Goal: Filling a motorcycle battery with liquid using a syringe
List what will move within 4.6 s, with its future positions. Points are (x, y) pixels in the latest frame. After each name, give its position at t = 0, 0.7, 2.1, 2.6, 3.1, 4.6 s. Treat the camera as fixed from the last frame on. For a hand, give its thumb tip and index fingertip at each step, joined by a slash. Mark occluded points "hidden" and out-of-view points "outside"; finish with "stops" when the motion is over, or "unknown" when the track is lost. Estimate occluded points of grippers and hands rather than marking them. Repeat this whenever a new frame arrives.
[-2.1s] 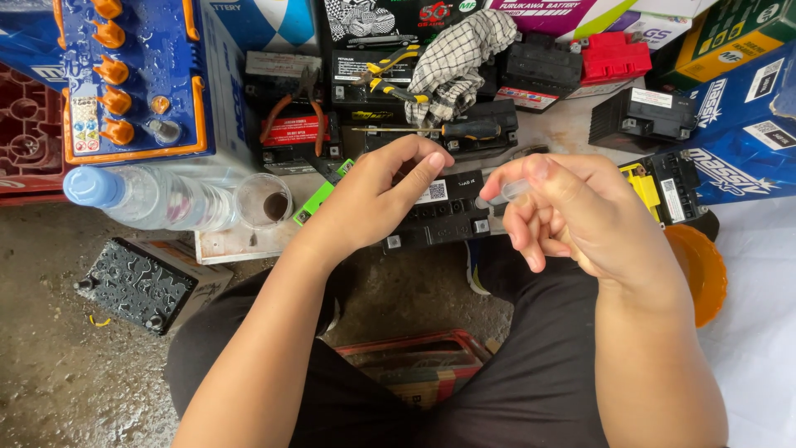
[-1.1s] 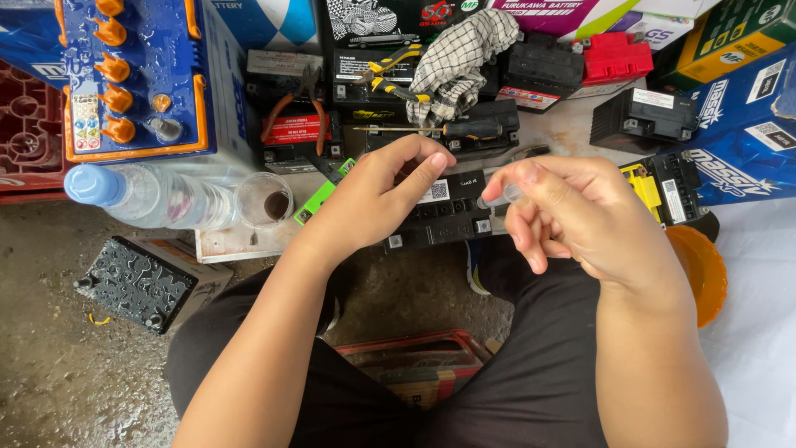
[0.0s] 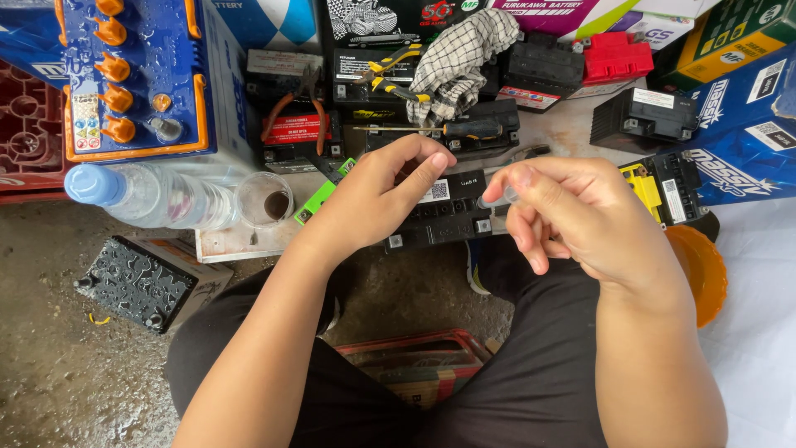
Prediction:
clear plastic syringe: (505, 197) (504, 198) (506, 193) (512, 187) (523, 183) (575, 169)
right hand: (514, 174)/(490, 203) (513, 176)/(489, 205) (483, 222)/(480, 190) (491, 203)/(481, 160) (500, 191)/(491, 145) (554, 176)/(586, 141)

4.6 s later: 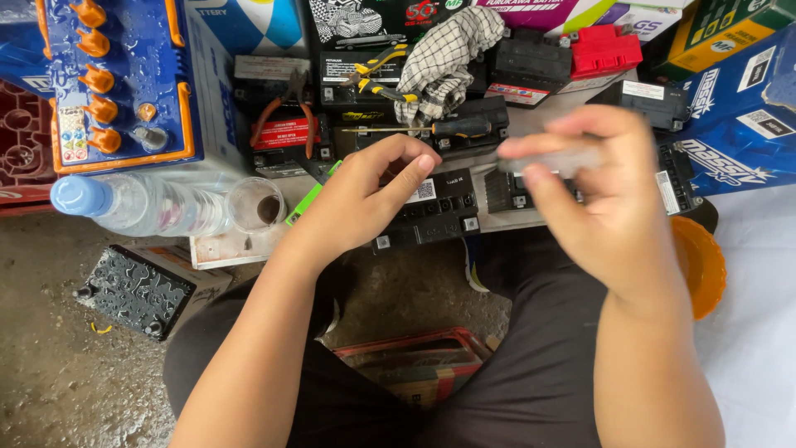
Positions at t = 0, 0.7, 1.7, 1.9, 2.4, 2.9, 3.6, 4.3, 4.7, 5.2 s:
clear plastic syringe: (553, 162) (670, 286) (653, 288) (639, 285) (626, 283) stops
left hand: (428, 162)/(432, 173) (669, 362)/(680, 352) (650, 308)/(652, 294) (639, 303)/(639, 294) (626, 294)/(627, 288) (631, 295)/(631, 292) (633, 295)/(627, 290) (633, 298)/(626, 291) (635, 301)/(628, 293) (640, 306)/(628, 295)
right hand: (534, 170)/(563, 134) (648, 291)/(664, 276) (644, 286)/(624, 280) (636, 283)/(615, 278) (624, 277)/(598, 277) (621, 277)/(600, 277) (613, 277)/(595, 272) (607, 271)/(597, 265) stops

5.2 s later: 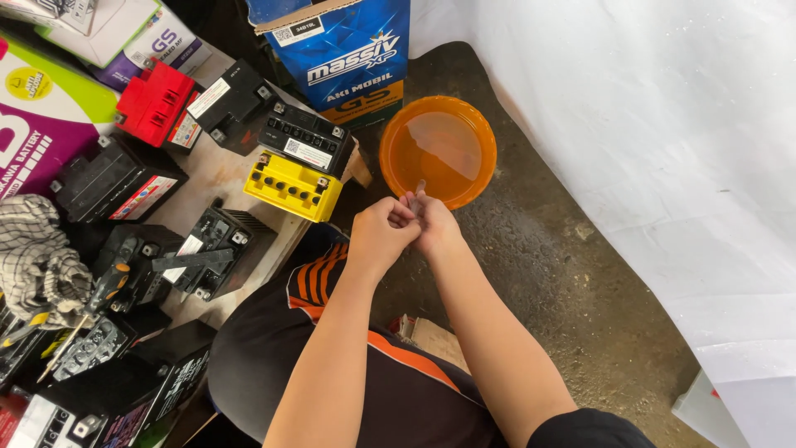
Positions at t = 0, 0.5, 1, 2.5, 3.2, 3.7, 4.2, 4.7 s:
clear plastic syringe: (418, 197) (416, 199) (421, 204) (6, 430) outside outside outside outside
left hand: (420, 224)/(412, 220) (418, 230)/(411, 225) (382, 212)/(389, 197) outside outside outside outside/(3, 407) outside/(12, 405)
right hand: (421, 190)/(410, 192) (422, 186)/(410, 190) (423, 202)/(403, 204) outside outside outside outside outside

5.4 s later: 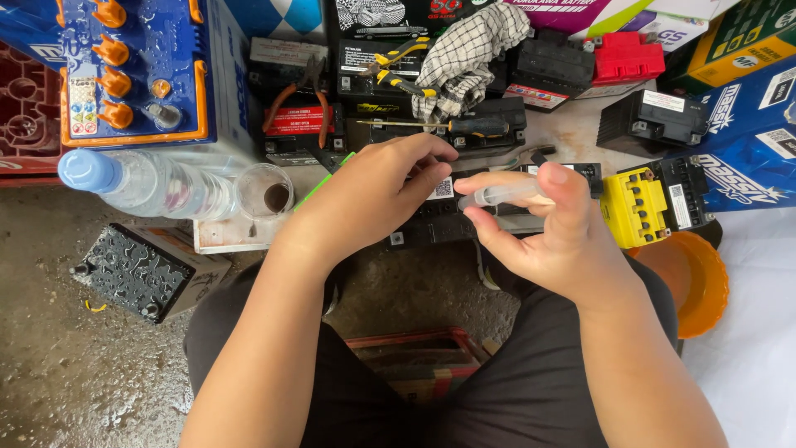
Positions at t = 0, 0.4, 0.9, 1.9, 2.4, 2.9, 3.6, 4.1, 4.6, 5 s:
clear plastic syringe: (502, 194) (499, 190) (497, 191) (493, 193) (495, 194) (492, 194) (482, 192) (481, 194) stops
right hand: (477, 213)/(539, 167) (479, 212)/(538, 160) (479, 214)/(525, 166) (473, 212)/(525, 165) (482, 212)/(524, 166) (481, 211)/(520, 172) (470, 208)/(496, 168) (572, 170)/(506, 86) (511, 160)/(455, 126) (505, 179)/(448, 106)

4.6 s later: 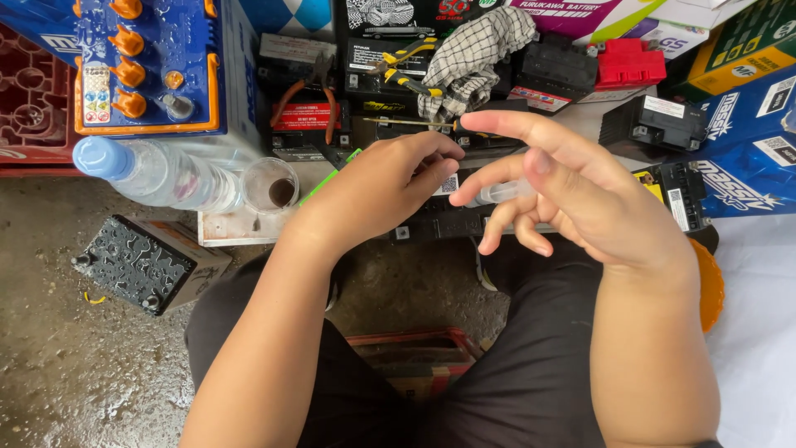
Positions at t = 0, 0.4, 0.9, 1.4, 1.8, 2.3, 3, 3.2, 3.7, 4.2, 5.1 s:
right hand: (529, 157)/(470, 124) (523, 175)/(465, 104) (533, 186)/(467, 107) (530, 170)/(503, 130) (530, 166)/(481, 110) (517, 163)/(482, 121) (521, 165)/(495, 138) (524, 168)/(499, 139) (521, 167)/(505, 139) (522, 168)/(507, 141) (517, 170)/(518, 143)

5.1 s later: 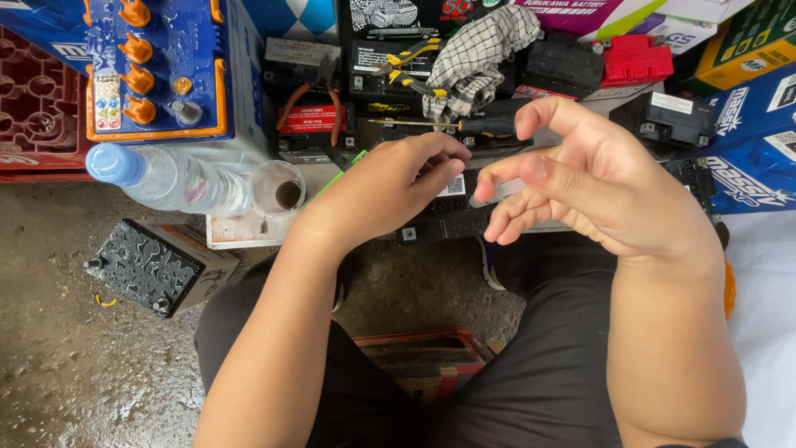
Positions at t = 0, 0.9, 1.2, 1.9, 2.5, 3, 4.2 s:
right hand: (521, 168)/(521, 141) (521, 168)/(531, 147) (527, 173)/(487, 112) (514, 166)/(479, 135) (506, 171)/(491, 143) (513, 176)/(494, 150) (498, 218)/(486, 120)

